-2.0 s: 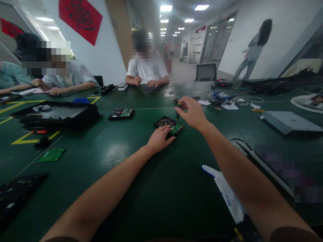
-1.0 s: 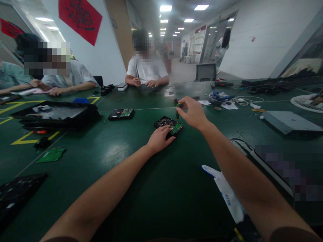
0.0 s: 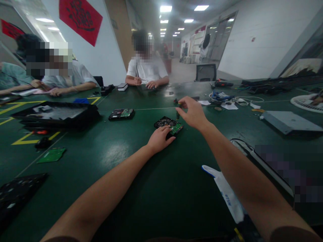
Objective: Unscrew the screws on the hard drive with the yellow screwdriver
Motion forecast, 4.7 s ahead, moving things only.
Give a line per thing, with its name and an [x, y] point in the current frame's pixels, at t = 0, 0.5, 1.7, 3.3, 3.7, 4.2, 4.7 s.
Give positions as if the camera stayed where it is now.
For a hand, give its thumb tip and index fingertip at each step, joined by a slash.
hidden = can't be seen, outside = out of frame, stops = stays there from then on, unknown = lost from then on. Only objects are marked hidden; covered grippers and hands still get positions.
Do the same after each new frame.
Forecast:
yellow and black screwdriver: [178, 114] [178, 114] [187, 97] [268, 130] [205, 128] [204, 142] hidden
left hand: [175, 137]/[173, 129] [174, 137]/[173, 129] [175, 137]/[173, 129] [175, 137]/[172, 129] [175, 138]/[173, 129] [174, 137]/[173, 129] [168, 139]/[172, 133]
right hand: [178, 108]/[178, 104] [177, 108]/[179, 105] [181, 100]/[184, 91] [256, 114]/[255, 123] [200, 129]/[197, 128] [187, 128]/[186, 129] [191, 130]/[190, 130]

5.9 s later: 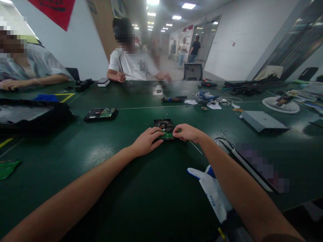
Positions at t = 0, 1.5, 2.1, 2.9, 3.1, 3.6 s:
yellow and black screwdriver: [191, 142] [188, 123] [185, 120] [186, 120] [186, 119] [183, 119]
right hand: [173, 135]/[174, 135] [185, 123]/[186, 115] [181, 125]/[187, 111] [181, 124]/[189, 111] [180, 123]/[189, 111] [181, 123]/[185, 111]

